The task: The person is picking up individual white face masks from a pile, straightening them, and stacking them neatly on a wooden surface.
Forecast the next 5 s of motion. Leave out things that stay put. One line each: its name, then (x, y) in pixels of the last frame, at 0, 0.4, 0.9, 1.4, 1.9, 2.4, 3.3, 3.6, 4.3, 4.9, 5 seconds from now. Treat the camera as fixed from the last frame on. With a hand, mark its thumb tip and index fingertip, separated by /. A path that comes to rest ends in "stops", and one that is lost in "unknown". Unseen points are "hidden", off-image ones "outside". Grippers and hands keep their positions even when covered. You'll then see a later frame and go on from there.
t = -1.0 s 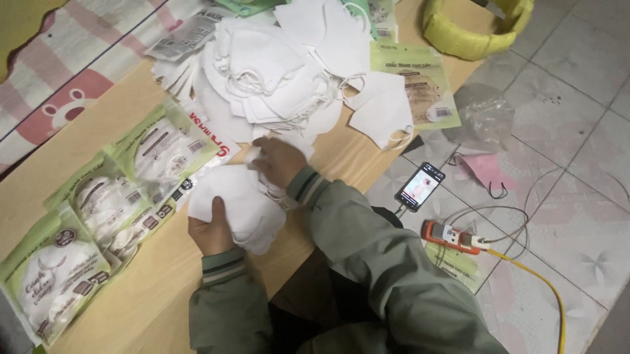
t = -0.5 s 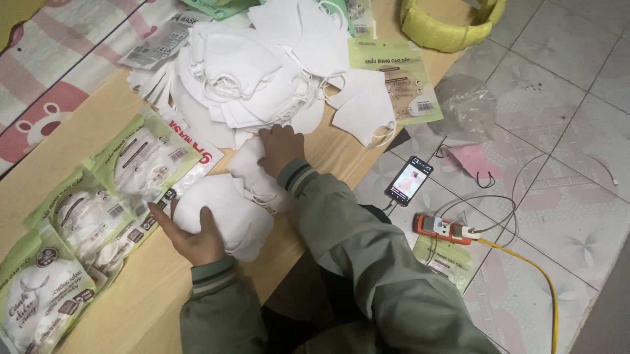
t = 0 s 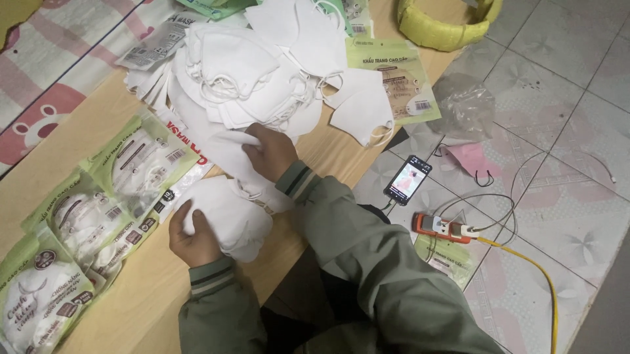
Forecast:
white folded face mask: (243, 160) (221, 202) (226, 212) (226, 212) hidden hidden hidden hidden hidden hidden hidden
white folded face mask: hidden hidden (262, 183) (263, 174) (224, 210) (225, 209) (225, 209) hidden hidden hidden hidden
white folded face mask: hidden hidden hidden hidden hidden (260, 175) (246, 161) (222, 197) (213, 205) stops
white folded face mask: hidden hidden hidden hidden hidden hidden hidden hidden (267, 177) (265, 169) (257, 165)
left hand: (197, 212)/(188, 202) (185, 212)/(185, 204) (191, 211)/(184, 206) (193, 213)/(189, 205) (170, 214)/(187, 210) (186, 212)/(187, 212) (187, 216)/(181, 211) (189, 215)/(187, 209) (170, 219)/(166, 208) (174, 218)/(173, 209) (179, 217)/(178, 208)
right hand: (248, 146)/(248, 131) (224, 179)/(226, 170) (242, 168)/(243, 153) (267, 150)/(266, 135) (225, 185)/(228, 174) (259, 167)/(262, 147) (257, 136)/(259, 130) (236, 166)/(238, 159) (272, 159)/(274, 142) (271, 140)/(270, 132) (268, 134)/(269, 128)

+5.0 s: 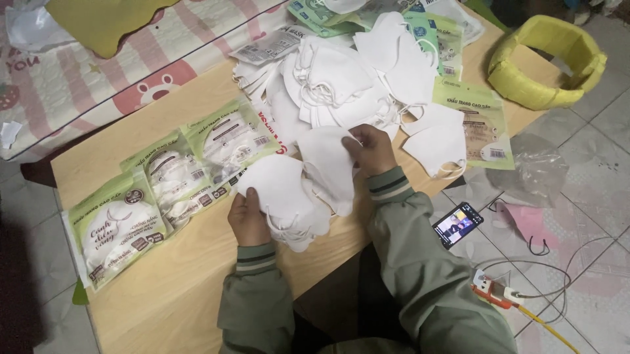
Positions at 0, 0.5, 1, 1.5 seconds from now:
white folded face mask: (329, 165) (293, 186) (284, 191) (284, 191)
left hand: (249, 192)/(249, 184) (260, 192)/(262, 183) (256, 193)/(255, 182) (256, 193)/(250, 181)
right hand: (347, 140)/(348, 135) (312, 163)/(313, 161) (343, 161)/(350, 148) (344, 161)/(348, 154)

